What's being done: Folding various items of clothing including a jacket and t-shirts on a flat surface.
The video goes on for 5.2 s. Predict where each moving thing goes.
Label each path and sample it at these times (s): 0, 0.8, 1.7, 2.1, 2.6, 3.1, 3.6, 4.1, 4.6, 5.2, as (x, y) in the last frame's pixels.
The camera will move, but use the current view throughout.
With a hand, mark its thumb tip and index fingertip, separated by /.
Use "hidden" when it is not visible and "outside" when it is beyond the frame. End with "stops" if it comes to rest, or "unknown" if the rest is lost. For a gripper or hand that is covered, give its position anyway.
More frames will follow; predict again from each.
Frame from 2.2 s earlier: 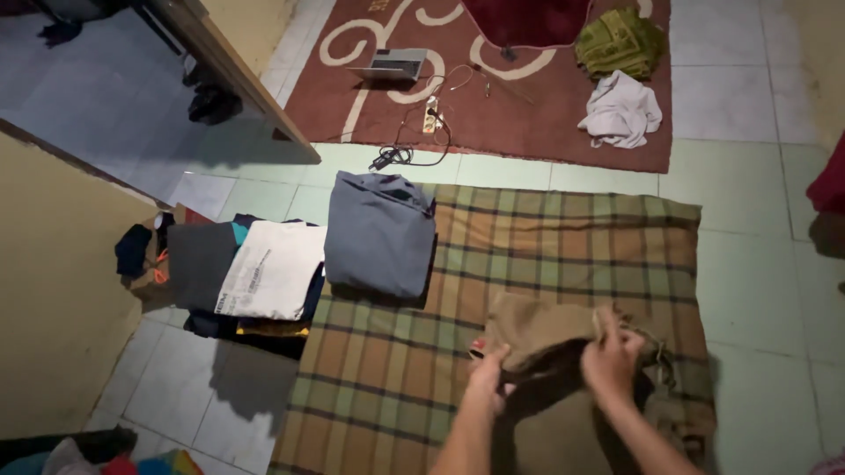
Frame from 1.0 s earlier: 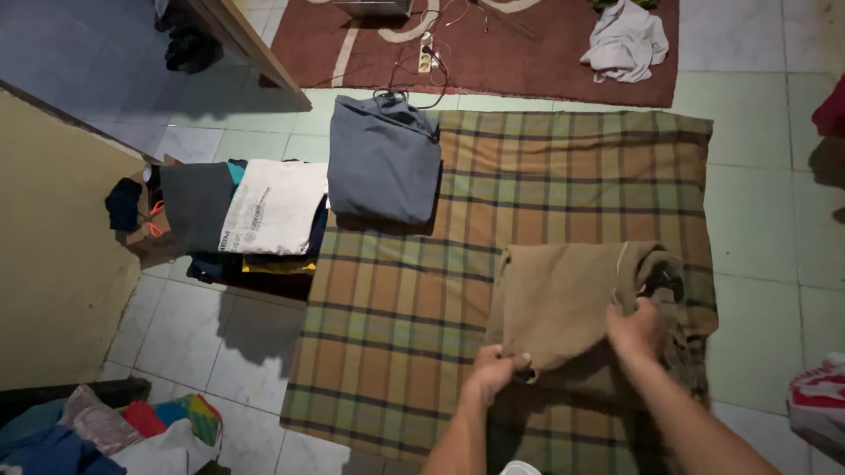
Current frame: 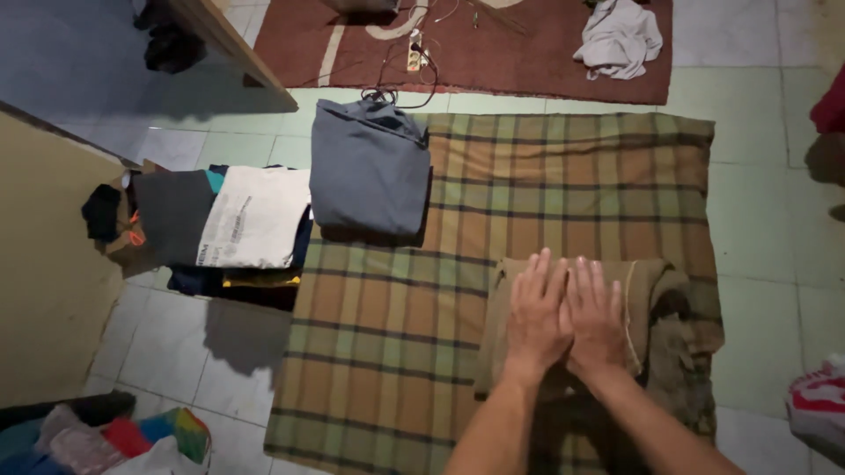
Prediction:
brown jacket: (591, 327) (587, 336) (586, 334) (590, 330) (598, 301) (556, 292) (544, 319) (535, 310) (536, 309) (528, 289)
left hand: (562, 297)/(555, 260) (550, 297)/(515, 250) (528, 273)/(491, 292) (535, 266)/(512, 287) (522, 254)/(523, 253) (486, 347)/(497, 322) (465, 347)/(451, 351) (463, 298)/(446, 298) (454, 267)/(449, 271) (510, 245)/(500, 224)
right hand: (558, 312)/(570, 269) (592, 290)/(626, 242) (618, 280)/(626, 290) (621, 274)/(606, 277) (641, 261)/(628, 254) (594, 361)/(589, 343) (640, 380)/(668, 375) (587, 298)/(616, 291) (607, 276)/(626, 281) (515, 257)/(514, 228)

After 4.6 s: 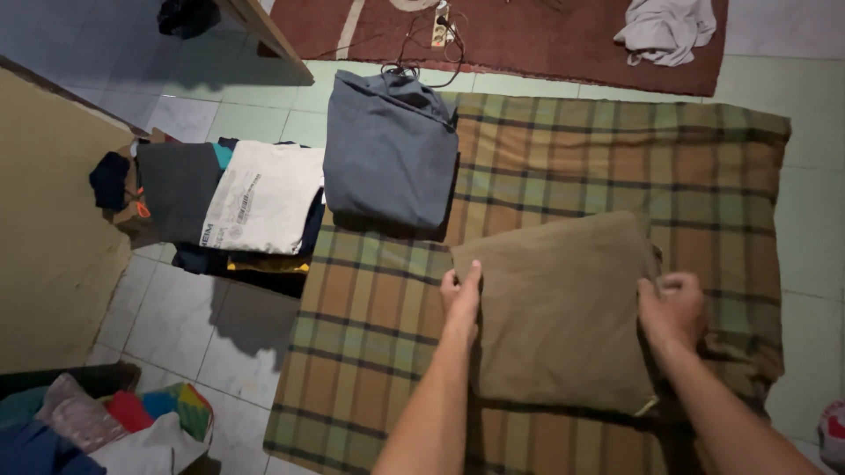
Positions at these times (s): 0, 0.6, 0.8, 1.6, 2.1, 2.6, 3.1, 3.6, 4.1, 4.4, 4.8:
left hand: (472, 264)/(467, 267) (540, 245)/(529, 220) (538, 247)/(521, 218) (542, 310)/(523, 274) (502, 330)/(473, 300) (554, 356)/(541, 317) (507, 338)/(480, 309) (473, 237)/(455, 232) (499, 276)/(480, 245) (496, 365)/(490, 319) (468, 402)/(472, 355)
right hand: (642, 281)/(663, 287) (543, 258)/(543, 225) (557, 249)/(569, 214) (567, 311)/(577, 272) (637, 339)/(669, 307) (564, 357)/(570, 316) (623, 346)/(653, 313) (628, 231)/(652, 226) (645, 281)/(669, 253) (600, 350)/(629, 303) (587, 389)/(596, 345)

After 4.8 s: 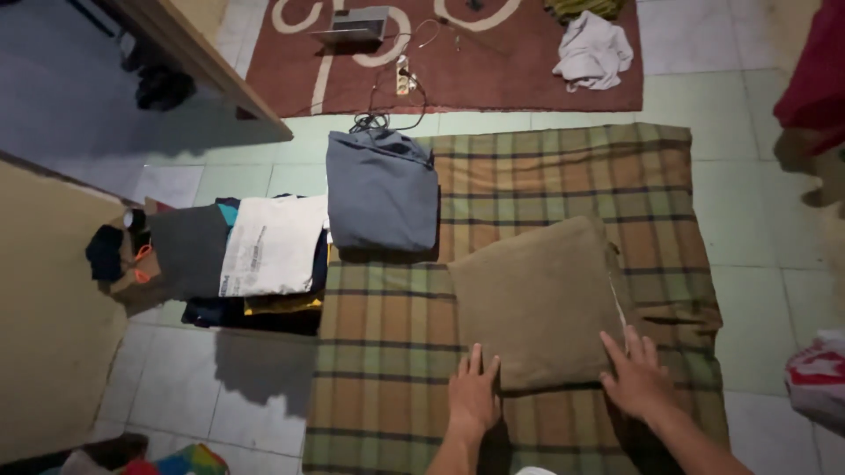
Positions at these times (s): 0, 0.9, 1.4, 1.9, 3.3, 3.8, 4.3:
brown jacket: (541, 306) (533, 311) (534, 289) (502, 212) (437, 211) (412, 197) (412, 197)
left hand: (496, 399)/(494, 356) (502, 358)/(496, 351) (472, 321)/(454, 296) (421, 211)/(401, 188) (354, 264)/(342, 236) (343, 270)/(327, 234) (316, 306)/(300, 272)
right hand: (602, 375)/(604, 334) (608, 355)/(613, 354) (613, 303)/(610, 300) (574, 199)/(571, 202) (461, 263)/(497, 237) (428, 255)/(433, 215) (379, 272)/(374, 238)

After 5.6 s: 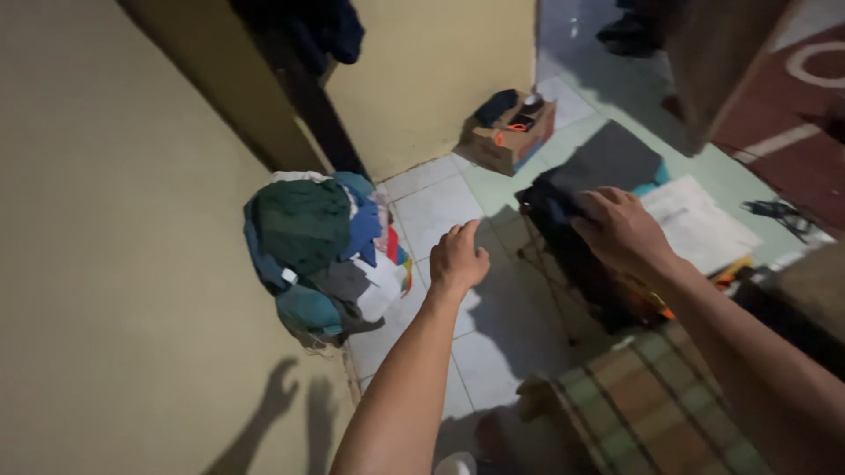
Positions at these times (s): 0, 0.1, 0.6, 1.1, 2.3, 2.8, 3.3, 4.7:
dark green t-shirt: (298, 224) (298, 224) (298, 224) (298, 224) (298, 224) (310, 225) (305, 227) (514, 124)
left hand: (480, 247)/(474, 219) (465, 241)/(460, 215) (398, 229)/(390, 205) (339, 234)/(324, 215) (306, 264)/(294, 256) (308, 266)/(290, 256) (308, 260)/(292, 245) (503, 95)/(504, 117)
right hand: (577, 221)/(580, 193) (556, 213)/(557, 187) (452, 190)/(451, 167) (385, 182)/(376, 163) (365, 230)/(355, 227) (363, 244)/(352, 229) (356, 235)/(353, 232) (500, 72)/(506, 69)

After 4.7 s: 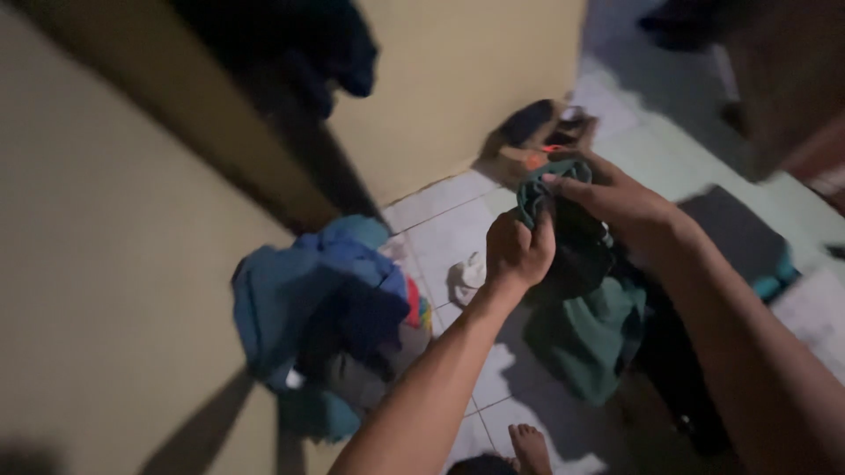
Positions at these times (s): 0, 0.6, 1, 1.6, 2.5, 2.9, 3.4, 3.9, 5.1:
dark green t-shirt: (581, 284) (805, 264) outside outside hidden hidden hidden hidden hidden
left hand: (550, 203)/(547, 223) (838, 205)/(793, 211) outside outside unknown
right hand: (549, 178)/(552, 159) outside outside outside unknown

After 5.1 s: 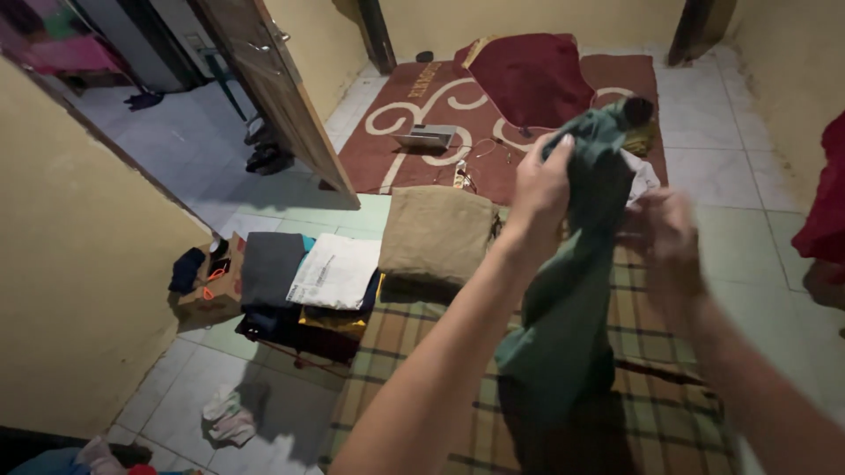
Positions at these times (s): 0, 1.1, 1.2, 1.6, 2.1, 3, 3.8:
dark green t-shirt: (577, 257) (590, 298) (581, 292) (568, 319) (576, 312) (595, 272) (575, 296)
left hand: (567, 137)/(582, 131) (556, 317)/(552, 300) (551, 293)/(551, 285) (551, 235)/(565, 240) (541, 254)/(542, 249) (430, 292)/(430, 287) (483, 243)/(495, 257)
right hand: (664, 209)/(643, 216) (653, 184)/(625, 193) (637, 186)/(613, 192) (581, 334)/(581, 252) (627, 278)/(606, 246) (753, 186)/(748, 179) (696, 208)/(677, 228)

